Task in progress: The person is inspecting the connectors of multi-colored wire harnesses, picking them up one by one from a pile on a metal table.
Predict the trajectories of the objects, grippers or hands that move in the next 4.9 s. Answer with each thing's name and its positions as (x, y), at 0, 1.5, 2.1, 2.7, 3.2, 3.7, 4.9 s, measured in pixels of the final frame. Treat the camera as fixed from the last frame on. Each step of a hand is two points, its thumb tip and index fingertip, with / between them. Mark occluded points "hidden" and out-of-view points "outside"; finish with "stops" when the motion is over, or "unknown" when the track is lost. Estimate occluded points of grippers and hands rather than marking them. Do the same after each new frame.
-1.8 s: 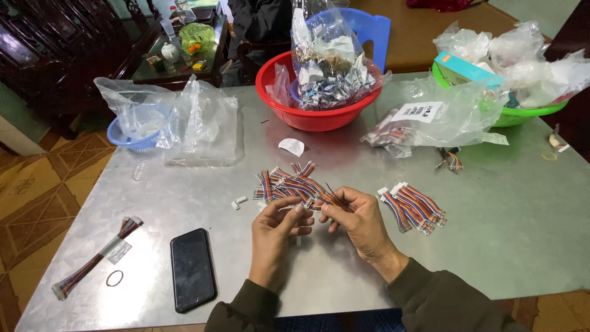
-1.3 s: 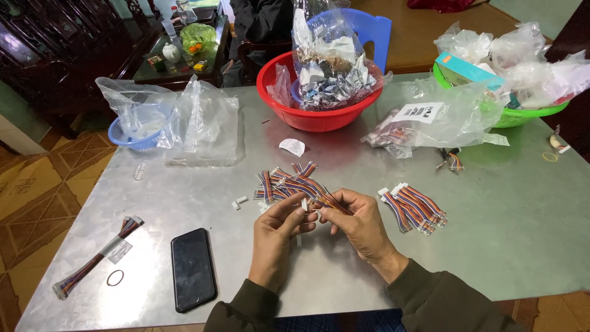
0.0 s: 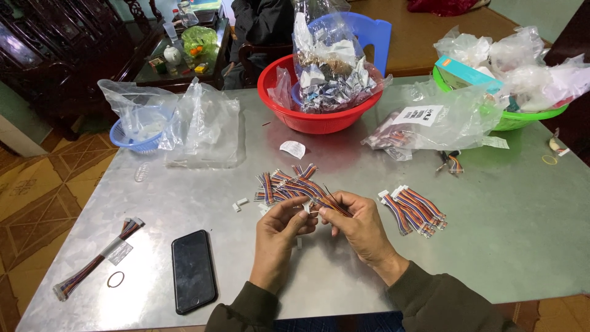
right hand: (319, 208)/(316, 212) (317, 212)/(321, 217) (321, 212)/(321, 214) (325, 214)/(328, 217) (325, 215)/(334, 221) (322, 212)/(319, 212) (323, 209)/(320, 208)

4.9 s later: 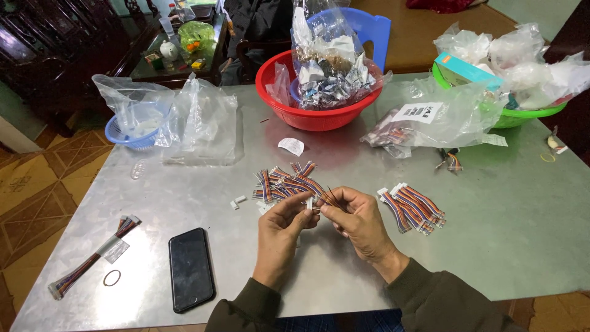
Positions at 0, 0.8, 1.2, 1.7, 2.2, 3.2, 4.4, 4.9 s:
left hand: (311, 210)/(311, 194) (309, 210)/(309, 194) (309, 209)/(309, 193) (309, 210)/(310, 195) (308, 210)/(307, 201) (308, 206)/(307, 209) (315, 215)/(313, 197) (314, 214)/(313, 197)

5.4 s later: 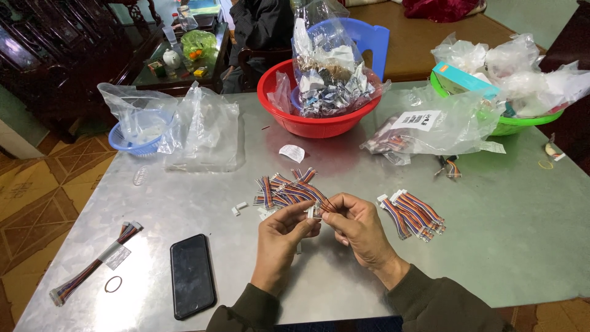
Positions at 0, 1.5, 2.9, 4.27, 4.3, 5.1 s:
multi-colored wire harness with white connector: (323, 209) (323, 209) (328, 223) (320, 212) stops
left hand: (314, 220)/(312, 203) (311, 219)/(311, 202) (304, 216)/(306, 208) (311, 215)/(310, 218) (311, 216)/(310, 218) (316, 222)/(313, 207)
right hand: (324, 215)/(322, 216) (322, 214)/(321, 216) (331, 200)/(319, 215) (319, 218)/(318, 218) stops

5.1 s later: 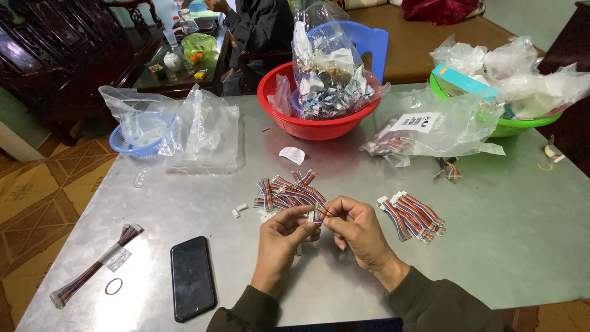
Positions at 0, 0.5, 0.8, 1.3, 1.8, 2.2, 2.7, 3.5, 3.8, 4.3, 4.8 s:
left hand: (317, 224)/(313, 209) (317, 223)/(313, 208) (314, 222)/(313, 208) (314, 222)/(313, 207) (314, 222)/(311, 207) (311, 221)/(309, 207) (314, 223)/(312, 209) (306, 219)/(305, 210) (307, 219)/(305, 210) (308, 214)/(307, 215) (312, 218)/(311, 218)

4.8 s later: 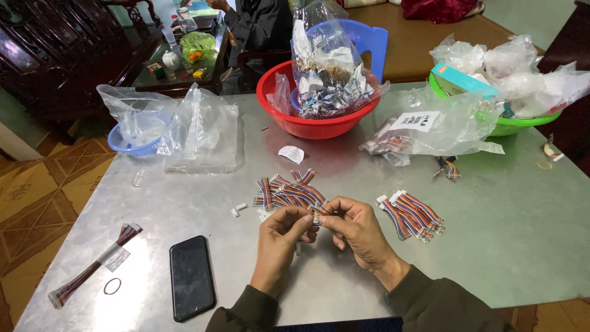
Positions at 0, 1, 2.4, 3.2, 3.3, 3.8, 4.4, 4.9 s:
left hand: (312, 218)/(310, 218) (316, 223)/(313, 209) (315, 224)/(313, 209) (314, 222)/(312, 207) (313, 222)/(312, 207) (310, 221)/(310, 205) (311, 221)/(311, 207) (307, 218)/(305, 207)
right hand: (319, 218)/(321, 218) (324, 221)/(329, 223) (324, 221)/(331, 223) (323, 219)/(330, 224) (323, 216)/(323, 220) (319, 216)/(320, 218) (318, 216)/(324, 221) (329, 200)/(323, 220)

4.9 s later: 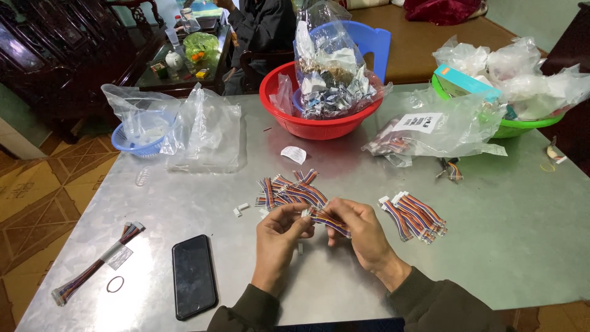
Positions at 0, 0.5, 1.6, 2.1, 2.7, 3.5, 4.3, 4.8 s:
right hand: (332, 201)/(325, 220) (321, 212)/(318, 223) (318, 220)/(323, 222) (329, 217)/(329, 220) (329, 218)/(331, 222) (323, 214)/(324, 217) (320, 215)/(322, 220) (319, 216)/(322, 223)

